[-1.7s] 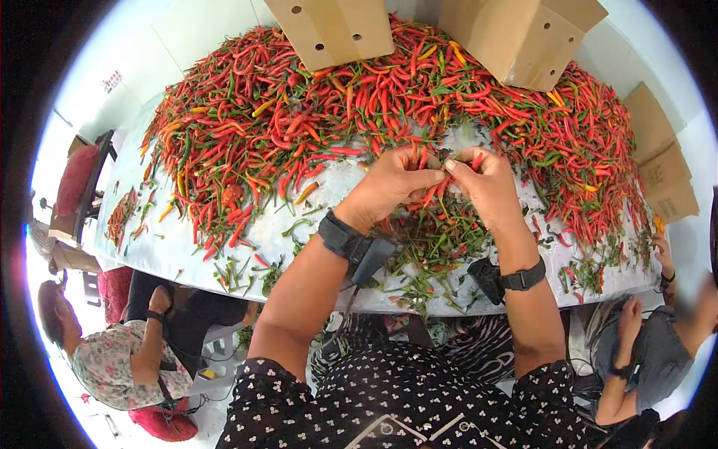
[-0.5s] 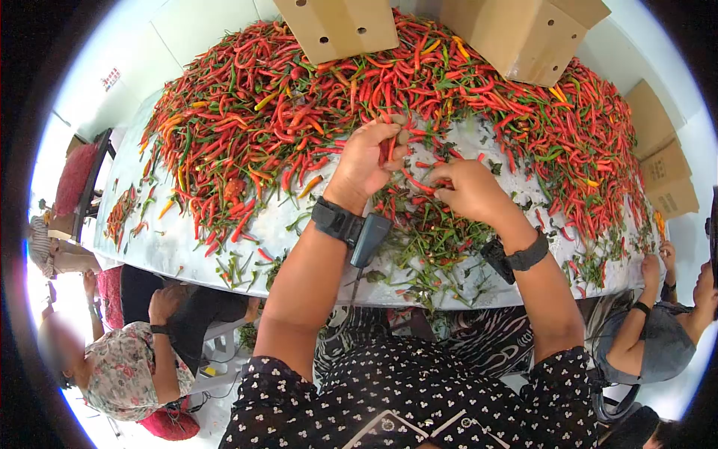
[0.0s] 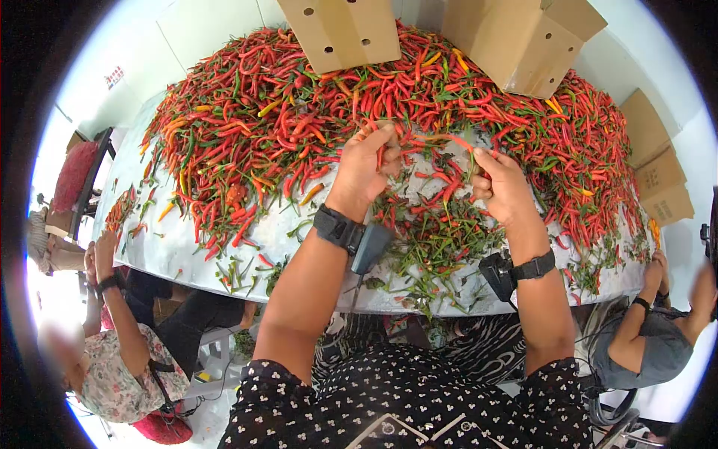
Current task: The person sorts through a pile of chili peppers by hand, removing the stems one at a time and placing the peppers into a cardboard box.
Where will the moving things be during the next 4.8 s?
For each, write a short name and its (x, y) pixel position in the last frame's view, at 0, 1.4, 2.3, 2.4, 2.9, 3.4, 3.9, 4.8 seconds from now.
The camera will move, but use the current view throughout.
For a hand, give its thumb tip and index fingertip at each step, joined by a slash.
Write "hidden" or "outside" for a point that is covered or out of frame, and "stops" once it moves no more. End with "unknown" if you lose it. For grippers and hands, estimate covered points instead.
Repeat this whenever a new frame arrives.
bunch of red and orange chilies: (381, 148) (392, 152) (405, 153) (406, 152) (424, 157) (411, 148) (408, 148) (426, 161)
red chili pepper: hidden hidden hidden hidden hidden hidden (456, 188) (463, 154)
left hand: (389, 127)/(388, 127) (395, 127)/(403, 145) (405, 135)/(413, 149) (410, 139)/(414, 150) (447, 173)/(446, 173) (429, 152)/(431, 159) (428, 152)/(430, 157) (451, 178)/(450, 177)
right hand: (475, 152)/(475, 161) (458, 202)/(458, 197) (453, 226)/(453, 213) (453, 213)/(456, 204) (463, 181)/(457, 183) (486, 172)/(480, 180) (455, 187)/(463, 191) (461, 163)/(454, 162)

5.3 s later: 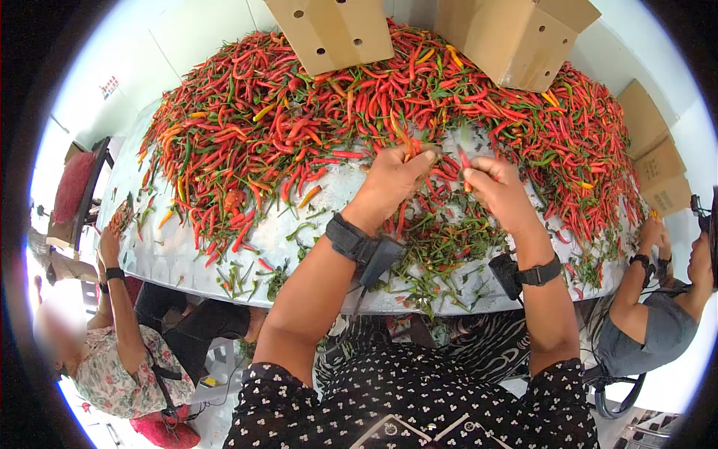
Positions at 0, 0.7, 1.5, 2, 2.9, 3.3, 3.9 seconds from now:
bunch of red and orange chilies: (411, 147) (433, 168) (406, 145) (411, 160) (379, 153) (399, 162) (450, 165)
bunch of red chilies: hidden hidden hidden hidden (432, 178) (489, 176) (502, 189)
red chili pepper: (464, 161) (464, 182) (515, 192) (585, 304) hidden hidden hidden
left hand: (434, 156)/(436, 155) (448, 183)/(446, 178) (426, 151)/(433, 150) (413, 138)/(433, 141) (374, 125)/(391, 117) (402, 135)/(421, 139) (465, 172)/(467, 174)
right hand: (468, 169)/(467, 183) (463, 190)/(470, 186) (524, 206)/(524, 201) (578, 313)/(583, 311) (433, 186)/(429, 190) (476, 167)/(477, 175) (478, 183)/(472, 196)

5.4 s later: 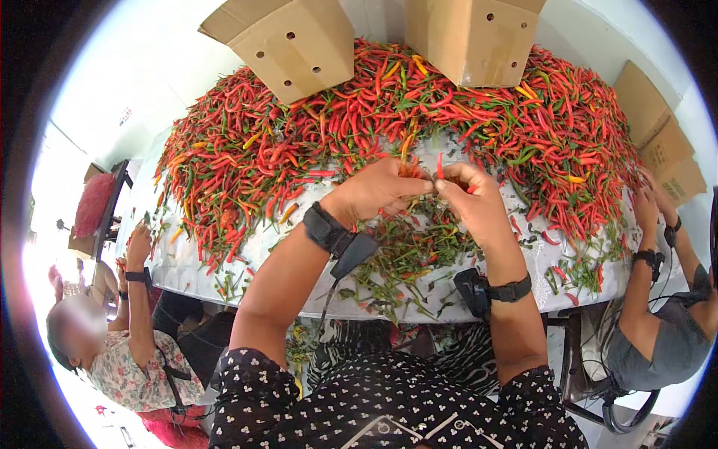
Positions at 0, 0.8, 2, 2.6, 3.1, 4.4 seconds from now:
bunch of red and orange chilies: (413, 172) (401, 173) (402, 150) (402, 164) (407, 170) (407, 172)
bunch of red chilies: (468, 186) (474, 184) (488, 173) (466, 184) (461, 190) (480, 193)
left hand: (430, 186)/(433, 188) (426, 188)/(427, 189) (419, 176)/(408, 173) (433, 177)/(430, 180) (424, 180)/(418, 186) (398, 189)/(394, 182)
right hand: (439, 184)/(437, 175) (445, 176)/(441, 174) (468, 165)/(466, 167) (439, 189)/(435, 189) (432, 196)/(430, 197) (474, 163)/(474, 170)

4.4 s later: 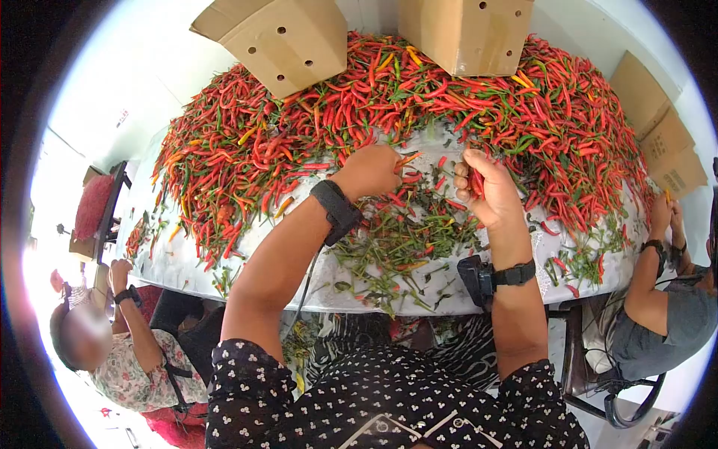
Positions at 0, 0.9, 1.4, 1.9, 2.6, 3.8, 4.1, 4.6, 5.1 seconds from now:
bunch of red and orange chilies: (402, 163) (401, 161) (422, 159) (459, 190) (443, 151) (414, 153) (404, 144) (471, 139) (446, 147)
bunch of red chilies: (476, 182) (463, 170) (515, 168) (521, 171) (520, 169) (474, 168) (471, 182) (543, 155) (526, 153)
left hand: (393, 180)/(389, 173) (420, 181)/(411, 187) (431, 181)/(420, 172) (454, 207)/(451, 194) (439, 167)/(427, 164) (444, 158)/(442, 157) (427, 140)/(429, 150) (479, 155)/(463, 151) (463, 167)/(454, 172)
right hand: (468, 151)/(469, 159) (437, 168)/(441, 171) (522, 139)/(513, 145) (529, 138)/(521, 145) (521, 138)/(519, 147) (451, 174)/(449, 179) (447, 190)/(450, 193) (526, 138)/(525, 156) (507, 146)/(505, 149)

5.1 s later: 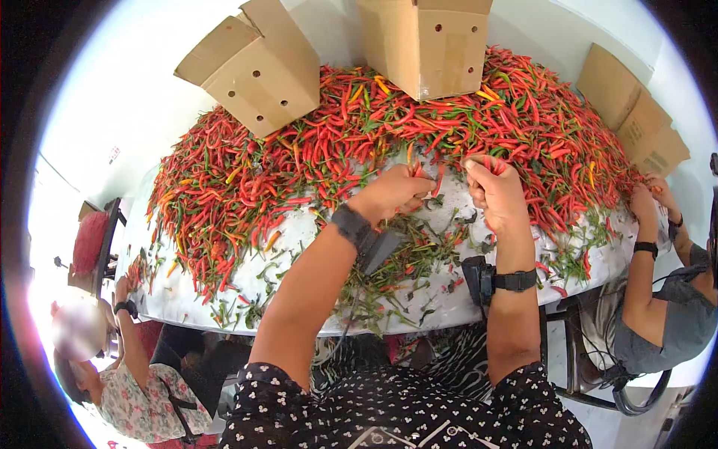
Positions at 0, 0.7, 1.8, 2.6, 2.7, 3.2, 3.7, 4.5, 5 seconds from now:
bunch of red and orange chilies: (415, 171) (319, 160) (369, 191) (358, 199) (364, 200) (358, 203) (363, 198) (383, 196) (372, 178)
bunch of red chilies: (489, 166) (427, 196) (425, 198) (427, 199) (427, 200) (431, 200) (429, 194) (446, 183) (437, 189)
left hand: (433, 188)/(425, 193) (343, 160)/(336, 176) (392, 196)/(389, 206) (384, 206)/(377, 217) (385, 206)/(386, 208) (380, 211)/(376, 221) (391, 204)/(396, 206) (367, 207)/(373, 200) (396, 182)/(397, 183)
right hand: (469, 162)/(468, 165) (408, 198)/(410, 200) (399, 209)/(402, 210) (402, 212)/(401, 205) (403, 213)/(403, 207) (407, 212)/(403, 213) (406, 198)/(397, 191) (424, 186)/(420, 184) (410, 190)/(407, 194)

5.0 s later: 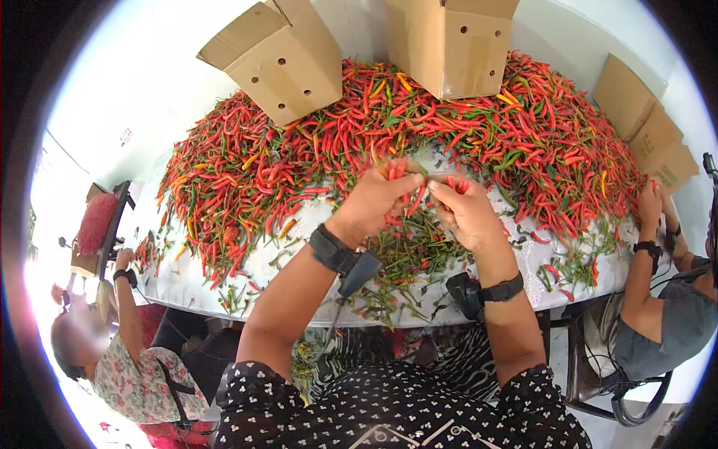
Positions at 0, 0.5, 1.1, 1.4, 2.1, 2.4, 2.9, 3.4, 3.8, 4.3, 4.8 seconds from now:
bunch of red and orange chilies: (395, 171) (397, 179) (284, 100) outside hidden hidden hidden hidden hidden hidden hidden
bunch of red chilies: (458, 185) (450, 192) (457, 184) (454, 182) (452, 198) (447, 206) (436, 206) (440, 206) (443, 205) (430, 211) (436, 209)
small bunch of red chilies: hidden hidden hidden hidden hidden (392, 224) (362, 186) (372, 227) (347, 205) (371, 234) (333, 185)
left hand: (418, 175)/(419, 177) (421, 190)/(420, 192) (312, 96)/(311, 108) outside (376, 220)/(380, 210) (376, 226)/(382, 217) (367, 187)/(375, 184) (366, 237)/(369, 226) (354, 215)/(355, 214) (362, 237)/(364, 227) (333, 171)/(351, 170)
right hand: (433, 184)/(429, 188) (425, 200)/(424, 201) (442, 182)/(437, 180) (440, 178)/(436, 179) (454, 170)/(445, 179) (447, 179)/(439, 187) (427, 180)/(426, 190) (433, 178)/(428, 187) (434, 177)/(434, 188) (422, 183)/(421, 193) (427, 182)/(425, 191)

